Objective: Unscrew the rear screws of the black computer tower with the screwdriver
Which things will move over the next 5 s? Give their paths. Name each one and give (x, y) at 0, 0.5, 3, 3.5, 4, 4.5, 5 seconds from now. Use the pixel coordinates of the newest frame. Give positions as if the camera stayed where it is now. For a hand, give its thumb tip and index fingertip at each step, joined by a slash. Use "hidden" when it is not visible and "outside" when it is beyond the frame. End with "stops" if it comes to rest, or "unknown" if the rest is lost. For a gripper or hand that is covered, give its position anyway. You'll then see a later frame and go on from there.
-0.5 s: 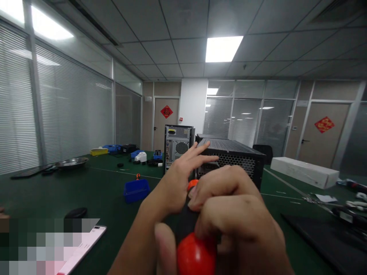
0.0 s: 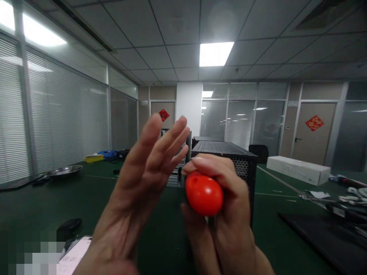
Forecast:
red and black screwdriver: (204, 192) (155, 205) (140, 201) (149, 191) (155, 205) (148, 199) (142, 193)
right hand: (190, 205)/(195, 173) (192, 175)/(196, 148) (242, 219)/(240, 243) (193, 173)/(200, 148) unknown

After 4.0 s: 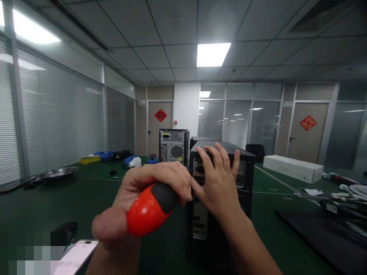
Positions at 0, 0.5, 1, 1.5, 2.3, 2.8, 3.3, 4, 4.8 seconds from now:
red and black screwdriver: (154, 206) (147, 201) (141, 195) (148, 210) (152, 199) (154, 212) (156, 201) (155, 205) (167, 231)

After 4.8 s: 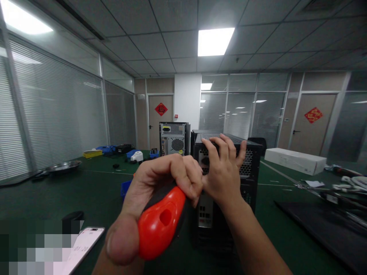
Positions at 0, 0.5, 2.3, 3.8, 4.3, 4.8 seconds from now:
red and black screwdriver: (163, 218) (195, 224) (183, 230) (204, 221) (174, 221) hidden
left hand: (184, 193)/(184, 201) (197, 223)/(228, 213) unknown
right hand: (200, 163)/(204, 141) (202, 159)/(204, 140) (197, 173)/(185, 163) unknown

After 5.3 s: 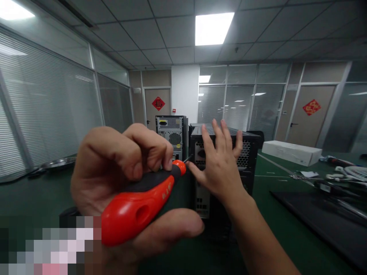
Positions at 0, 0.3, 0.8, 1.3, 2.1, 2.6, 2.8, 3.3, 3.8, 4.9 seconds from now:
red and black screwdriver: hidden hidden hidden (152, 213) (133, 196) (139, 213) (124, 198) (116, 183) (116, 184) (128, 192)
right hand: (189, 159)/(200, 128) (191, 159)/(200, 130) (197, 155)/(200, 131) (195, 156)/(197, 131) (190, 159)/(186, 142) stops

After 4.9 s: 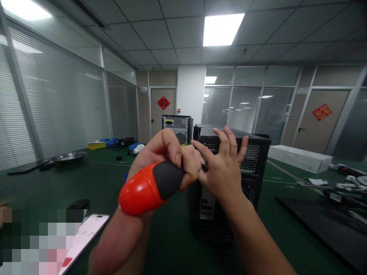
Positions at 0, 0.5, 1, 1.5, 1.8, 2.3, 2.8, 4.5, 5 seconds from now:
red and black screwdriver: (154, 186) (157, 194) (153, 193) (150, 181) (150, 195) (151, 192) hidden (153, 181) (149, 172)
left hand: (175, 174)/(182, 172) (185, 169)/(184, 172) (167, 185)/(184, 188) unknown
right hand: (198, 160)/(194, 142) (198, 159)/(194, 143) (197, 160)/(194, 142) (197, 159)/(195, 142) (196, 159)/(194, 142) (196, 160)/(194, 143) (196, 159)/(194, 142) (196, 159)/(194, 143) (196, 154)/(200, 155)

